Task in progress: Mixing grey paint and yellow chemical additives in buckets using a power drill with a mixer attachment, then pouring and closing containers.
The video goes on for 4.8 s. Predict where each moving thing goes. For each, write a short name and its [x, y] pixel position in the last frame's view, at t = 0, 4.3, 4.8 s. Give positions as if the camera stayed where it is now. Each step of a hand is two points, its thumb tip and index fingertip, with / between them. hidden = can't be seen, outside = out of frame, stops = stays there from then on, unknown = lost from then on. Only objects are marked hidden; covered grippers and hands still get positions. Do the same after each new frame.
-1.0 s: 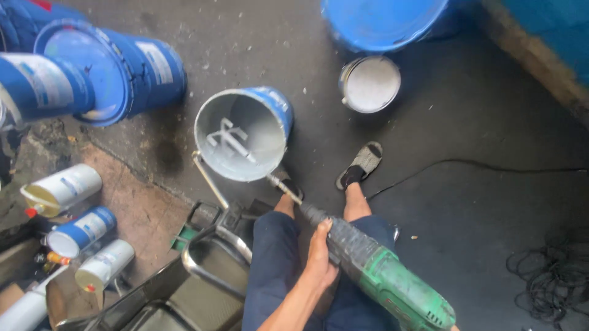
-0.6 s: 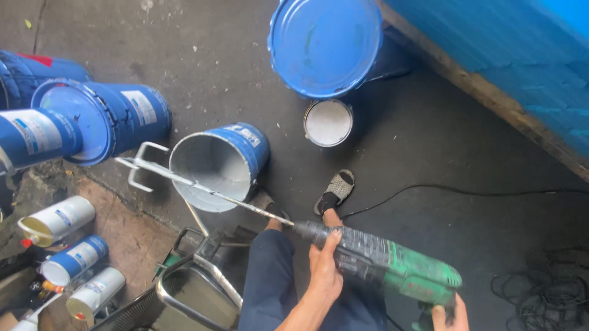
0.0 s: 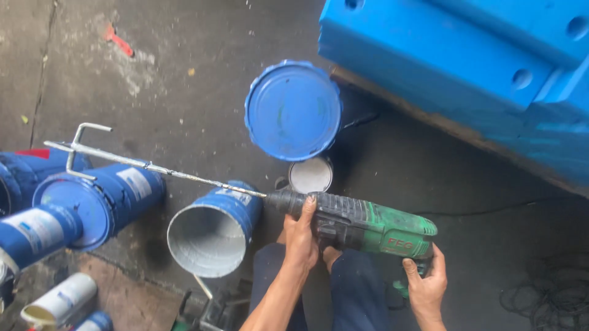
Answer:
green power drill with mixer attachment: [327, 218] outside outside
right hand: [405, 259]/[426, 242] outside outside

